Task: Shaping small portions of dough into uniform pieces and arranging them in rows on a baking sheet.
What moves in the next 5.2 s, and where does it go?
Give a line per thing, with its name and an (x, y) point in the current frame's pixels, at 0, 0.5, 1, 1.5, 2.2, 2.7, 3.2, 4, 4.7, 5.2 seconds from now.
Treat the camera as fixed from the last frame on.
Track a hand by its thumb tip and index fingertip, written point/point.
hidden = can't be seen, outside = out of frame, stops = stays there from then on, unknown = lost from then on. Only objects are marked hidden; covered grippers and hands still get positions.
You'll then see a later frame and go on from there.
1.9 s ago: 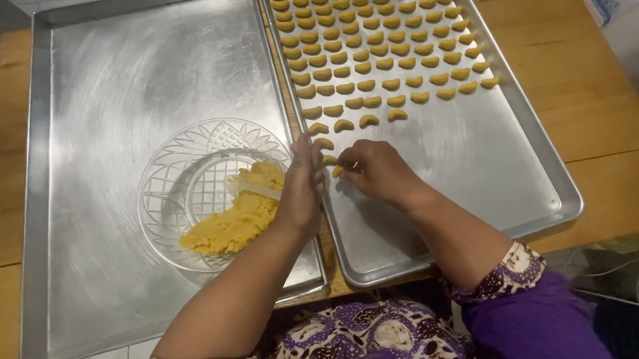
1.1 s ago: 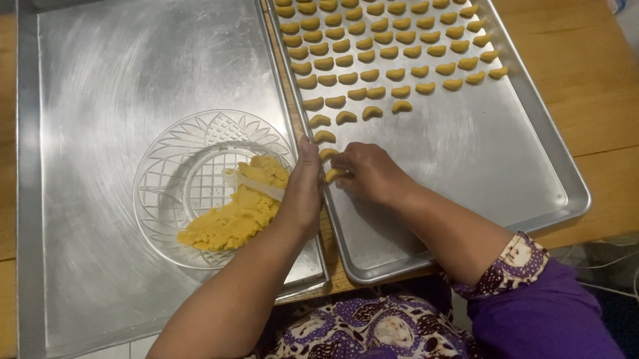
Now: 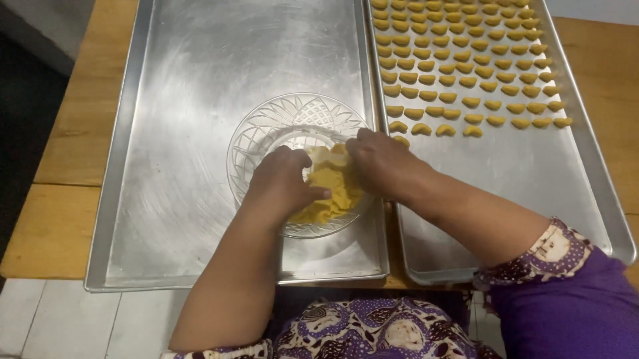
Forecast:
translucent plastic spoon: (337, 158) (338, 147) (346, 169) (367, 170) (340, 164) (342, 170) (344, 176) stops
left hand: (328, 196)/(307, 167) (321, 197)/(298, 177) (321, 196)/(298, 177) (359, 171)/(348, 149) (308, 128)/(303, 160) (354, 122)/(410, 123) (396, 205)/(442, 144) (439, 169)/(462, 163) (419, 148)/(482, 122) (392, 153)/(466, 132)
right hand: (360, 167)/(352, 156) (373, 151)/(360, 147) (385, 174)/(367, 174) (377, 169)/(373, 174) (347, 190)/(344, 181) (377, 178)/(372, 86) (409, 193)/(450, 108) (403, 260)/(422, 175) (397, 255)/(433, 156) (401, 239)/(438, 157)

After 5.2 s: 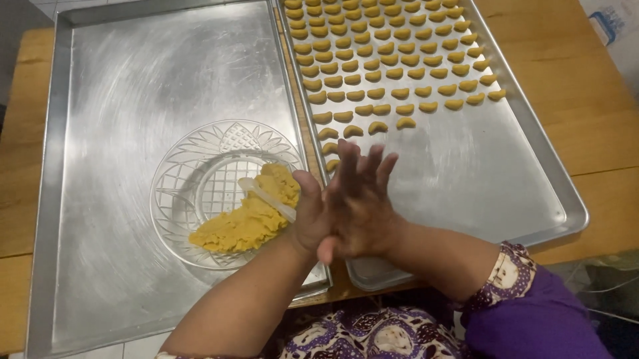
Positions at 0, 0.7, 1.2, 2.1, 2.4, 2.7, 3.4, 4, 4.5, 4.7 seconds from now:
translucent plastic spoon: (268, 198) (268, 198) (268, 198) (268, 198) (268, 198) (268, 198) (268, 198) (278, 146) (276, 176) (278, 192)
small yellow dough piece: hidden (343, 195) (361, 201) (367, 151) (358, 147) (356, 149) hidden hidden (351, 151) (351, 151)
left hand: (291, 174)/(364, 137) (287, 158)/(370, 144) (338, 177)/(351, 136) (321, 168)/(322, 146) (317, 166)/(319, 151) (321, 164)/(322, 152) (202, 162)/(226, 148) (266, 235)/(244, 197) (272, 232)/(251, 225) (271, 231)/(249, 219)
right hand: (323, 257)/(334, 171) (367, 192)/(371, 109) (361, 206)/(353, 191) (371, 152)/(373, 143) (359, 149)/(363, 142) (358, 149)/(359, 143) (318, 171)/(316, 158) (309, 162)/(308, 156) (308, 183)/(304, 178) (307, 189)/(304, 187)

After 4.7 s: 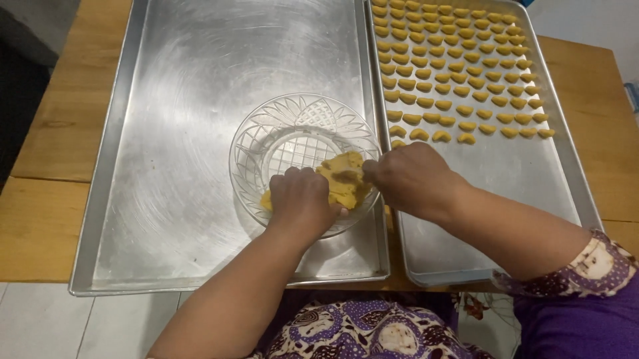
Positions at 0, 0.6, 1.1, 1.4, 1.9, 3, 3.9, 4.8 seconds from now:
translucent plastic spoon: (357, 174) (361, 170) (344, 165) (352, 169) (365, 176) stops
small yellow dough piece: hidden hidden hidden (366, 161) hidden hidden hidden (461, 170)
left hand: (340, 210)/(317, 194) (345, 169)/(342, 152) (324, 149)/(318, 166) (375, 143)/(378, 118) (435, 105)/(501, 101) (425, 122)/(498, 122) (431, 126)/(483, 115) (433, 122)/(456, 124)
right hand: (387, 177)/(382, 175) (373, 177)/(374, 189) (356, 185)/(355, 182) (423, 139)/(420, 87) (476, 143)/(511, 64) (461, 161)/(521, 102) (462, 129)/(535, 85) (462, 180)/(467, 161)

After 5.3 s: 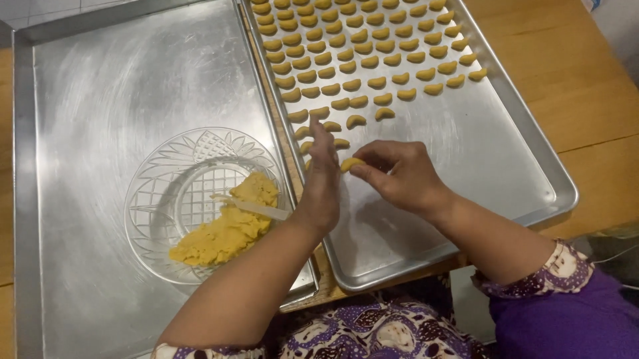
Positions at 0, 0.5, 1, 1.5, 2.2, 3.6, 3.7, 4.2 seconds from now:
translucent plastic spoon: (255, 207) (255, 207) (255, 207) (255, 207) (247, 159) (250, 188) (244, 164) (252, 202)
left hand: (305, 144)/(314, 113) (274, 129)/(293, 129) (281, 128)/(305, 126) (178, 140)/(203, 128) (243, 244)/(188, 168) (237, 188)/(240, 161) (198, 175)/(200, 152) (214, 168)/(234, 147)
right hand: (353, 166)/(352, 157) (348, 157)/(348, 149) (346, 162)/(347, 150) (321, 171)/(322, 155) (285, 163)/(272, 156) (277, 190)/(273, 191) (281, 180)/(278, 179) (256, 190)/(249, 164)

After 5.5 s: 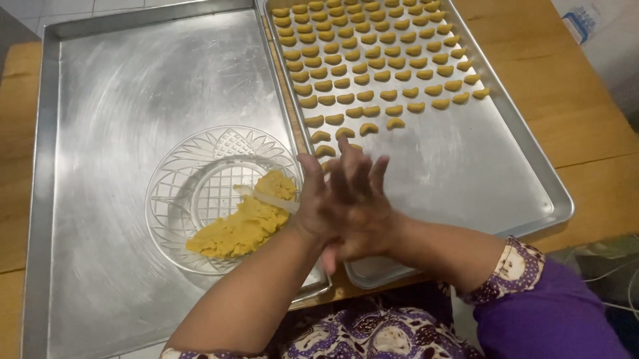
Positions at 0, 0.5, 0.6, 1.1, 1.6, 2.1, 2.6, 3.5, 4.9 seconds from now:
small yellow dough piece: hidden hidden hidden hidden hidden (337, 179) (359, 184) (364, 173) (365, 178)
left hand: (296, 201)/(364, 135) (291, 170)/(359, 116) (306, 193)/(341, 127) (309, 181)/(357, 123) (300, 166)/(355, 133) (271, 153)/(345, 132) (338, 154)/(343, 128) (324, 145)/(336, 139) (360, 161)/(350, 161)
right hand: (321, 268)/(308, 189) (341, 194)/(340, 117) (346, 181)/(387, 97) (335, 163)/(385, 91) (332, 191)/(362, 111) (341, 193)/(340, 167) (355, 192)/(352, 178) (366, 175)/(364, 163) (368, 179)/(372, 178)

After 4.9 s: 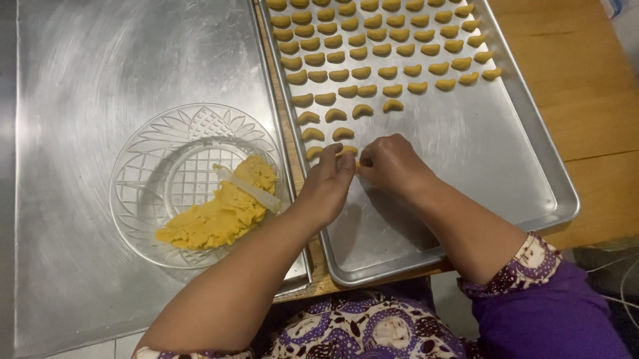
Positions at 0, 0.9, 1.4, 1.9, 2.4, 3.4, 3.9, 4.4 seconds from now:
translucent plastic spoon: (249, 188) (249, 188) (250, 147) (245, 161) (237, 178) (230, 182) (228, 184) (225, 186)
small yellow dough piece: (356, 167) hidden hidden hidden hidden (317, 172) (317, 172) hidden
left hand: (347, 151)/(340, 148) (197, 179)/(188, 155) (233, 229)/(210, 207) (232, 217)/(201, 208) (231, 220)/(213, 165) (159, 154)/(197, 182) (208, 182)/(237, 162) (207, 173)/(232, 165)
right hand: (361, 167)/(364, 165) (287, 195)/(283, 177) (280, 163)/(271, 147) (266, 194)/(260, 189) (258, 173)/(259, 174) (246, 210)/(248, 197) (227, 198)/(219, 188) (240, 170)/(228, 146)

